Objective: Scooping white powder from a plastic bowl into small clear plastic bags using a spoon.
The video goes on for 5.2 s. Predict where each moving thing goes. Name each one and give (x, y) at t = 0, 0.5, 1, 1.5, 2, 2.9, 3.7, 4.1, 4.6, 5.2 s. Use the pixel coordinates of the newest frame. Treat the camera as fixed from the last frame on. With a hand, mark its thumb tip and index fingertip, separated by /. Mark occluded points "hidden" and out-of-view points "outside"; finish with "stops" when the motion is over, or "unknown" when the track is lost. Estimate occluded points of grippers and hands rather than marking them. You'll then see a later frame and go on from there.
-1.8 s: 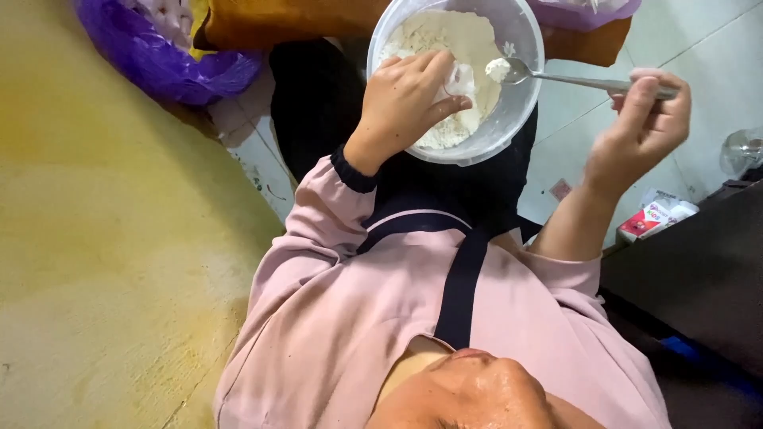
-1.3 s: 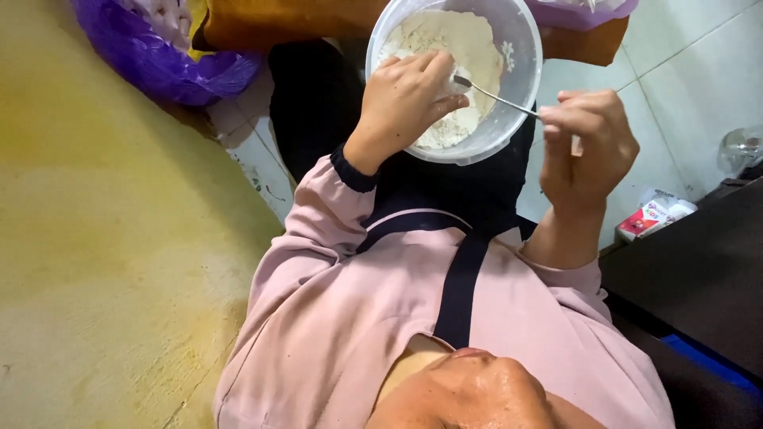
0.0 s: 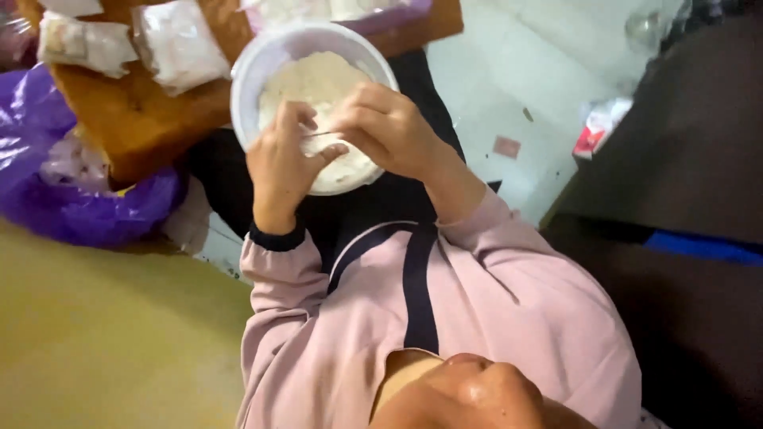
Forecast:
metal spoon: (324, 133) (337, 126) (336, 118) (385, 85) (387, 85) (390, 87) (388, 87) (385, 88) (371, 110) (380, 108)
small clear plastic bag: (314, 138) (302, 130) (296, 130) (291, 124) (291, 120) (287, 135) (307, 133) stops
left hand: (342, 149)/(310, 118) (316, 130)/(300, 110) (310, 131)/(285, 99) (313, 126)/(279, 92) (306, 127)/(281, 92) (301, 128)/(255, 114) (335, 146)/(291, 126) (337, 151)/(292, 127) (327, 141)/(291, 114) (331, 141)/(290, 113)
right hand: (335, 134)/(332, 128) (374, 120)/(376, 119) (392, 116)/(392, 113) (435, 72)/(427, 68) (431, 71)/(425, 68) (435, 73)/(428, 70) (434, 73)/(426, 71) (428, 75)/(422, 74) (390, 94)/(388, 98) (407, 83)/(401, 86)

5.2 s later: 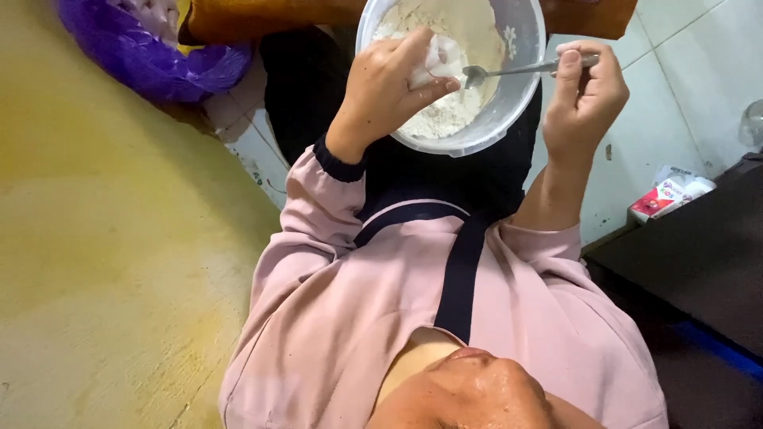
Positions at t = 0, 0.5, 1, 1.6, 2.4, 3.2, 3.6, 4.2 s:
metal spoon: (522, 69) (582, 53) (510, 68) (557, 47) (538, 52) (527, 61) (518, 71) (500, 88)
small clear plastic bag: (438, 62) (442, 64) (442, 62) (437, 56) (414, 58) (414, 53) stops
left hand: (456, 85)/(431, 35) (454, 76)/(430, 50) (454, 79)/(431, 51) (453, 74)/(428, 33) (446, 75)/(424, 34) (442, 69)/(418, 27) stops
right hand: (571, 52)/(559, 54) (677, 51)/(658, 44) (574, 75)/(564, 66) (645, 89)/(630, 79) (596, 56)/(588, 51) (566, 50)/(563, 52) (550, 57)/(547, 58) (532, 67)/(530, 70)

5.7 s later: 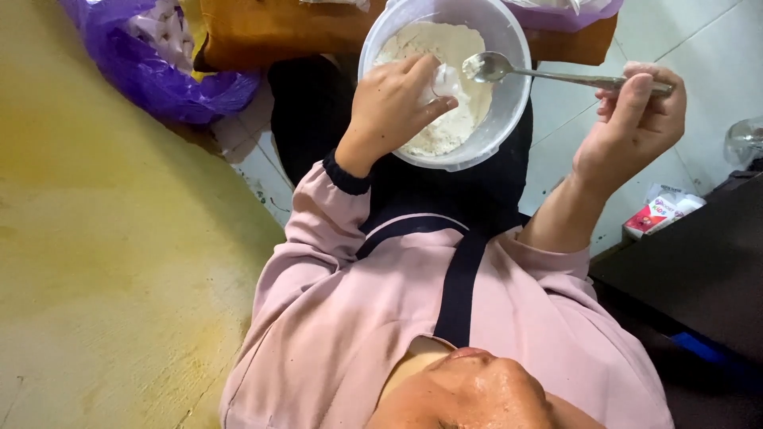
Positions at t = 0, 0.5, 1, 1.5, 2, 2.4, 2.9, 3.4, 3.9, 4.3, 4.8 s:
metal spoon: (560, 77) (500, 93) (514, 80) (497, 93) (521, 85) (536, 80) (559, 74) (498, 94) (543, 70) (516, 82) (499, 98)
right hand: (642, 76)/(628, 74) (561, 122)/(557, 116) (550, 74)/(548, 73) (519, 78)/(518, 79) (559, 69)/(554, 69) (591, 66)/(582, 64) (628, 67)/(617, 64) (559, 112)/(555, 107) (620, 97)/(607, 96) (550, 72)/(547, 72) (530, 79)/(530, 80)

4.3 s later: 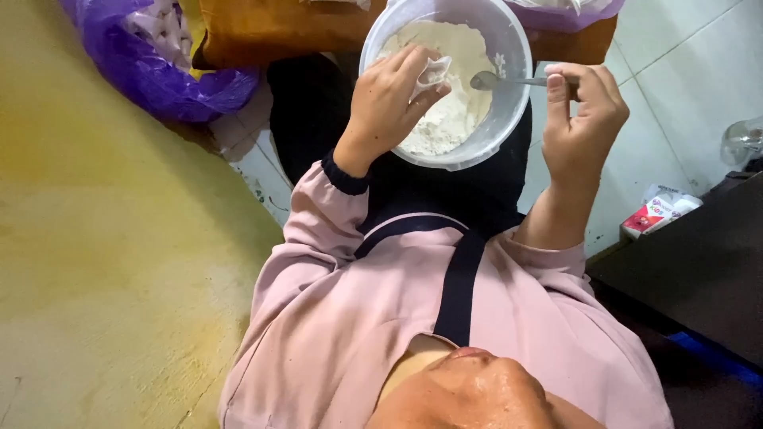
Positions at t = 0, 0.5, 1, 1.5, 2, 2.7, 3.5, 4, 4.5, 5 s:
metal spoon: (517, 81) (500, 97) (501, 99) (525, 85) (567, 70) (500, 100) (525, 78) (513, 84) (496, 102) (511, 98)
left hand: (452, 87)/(436, 57) (456, 91)/(433, 60) (454, 91)/(429, 63) (457, 95)/(430, 65) (457, 105)/(430, 73) (456, 104)/(433, 71) (454, 93)/(433, 72) (457, 95)/(431, 75) (456, 95)/(434, 71) (459, 102)/(433, 73)
right hand: (552, 71)/(549, 71) (531, 78)/(531, 78) (542, 80)/(537, 78) (583, 67)/(574, 70) (651, 76)/(636, 74) (552, 117)/(552, 115) (580, 83)/(573, 81) (543, 78)/(544, 78) (528, 87)/(527, 86) (556, 81)/(550, 79)

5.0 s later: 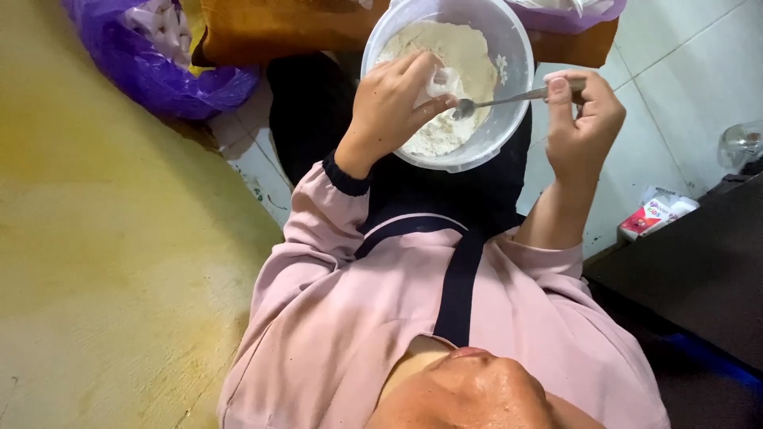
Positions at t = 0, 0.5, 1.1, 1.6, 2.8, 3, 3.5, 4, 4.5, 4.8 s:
metal spoon: (510, 99) (556, 77) (548, 85) (498, 100) (467, 86) (467, 87) (472, 90) stops
small clear plastic bag: (439, 82) (440, 84) (439, 86) (432, 83) (417, 78) (426, 76) (429, 88) (430, 96) (430, 89) (431, 90)
left hand: (459, 102)/(433, 73) (457, 104)/(432, 74) (456, 106)/(431, 76) (451, 95)/(435, 71) (434, 85)/(419, 54) (443, 87)/(419, 51) (447, 96)/(439, 64) (444, 93)/(442, 73) (444, 93)/(435, 69) (448, 94)/(436, 69)
right hand: (555, 81)/(549, 80) (631, 73)/(617, 69) (641, 92)/(626, 89) (561, 137)/(559, 129) (499, 83)/(494, 79) (498, 83)/(493, 81) (499, 83)/(494, 80) (500, 86)/(496, 82) (503, 85)/(499, 80) (510, 84)/(499, 84)

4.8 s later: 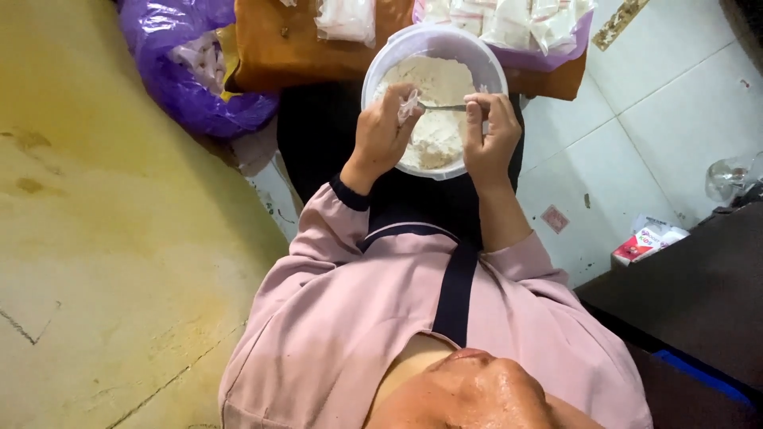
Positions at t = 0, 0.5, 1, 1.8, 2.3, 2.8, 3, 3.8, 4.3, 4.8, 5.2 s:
metal spoon: (447, 107) (444, 110) (448, 115) (445, 119) (492, 106) (465, 122) (465, 120) (507, 117) (492, 117) (454, 137) (466, 133)
small clear plastic bag: (409, 107) (403, 96) (408, 109) (412, 129) (400, 126) (411, 118) (411, 121) (420, 125) (419, 123) (415, 119) (411, 118)
left hand: (423, 111)/(413, 91) (415, 99)/(406, 77) (425, 116)/(407, 87) (433, 142)/(412, 117) (423, 136)/(402, 108) (433, 132)/(410, 105) (435, 137)/(413, 110) (434, 140)/(411, 106) (432, 140)/(410, 111) (429, 132)/(408, 107) (427, 131)/(408, 108)
right hand: (473, 102)/(465, 103) (469, 109)/(466, 107) (468, 112)/(466, 111) (472, 112)/(462, 112) (539, 105)/(534, 104) (493, 113)/(491, 112) (492, 108)/(487, 109) (560, 104)/(552, 104) (554, 112)/(545, 111) (501, 146)/(497, 158) (518, 147)/(517, 157)

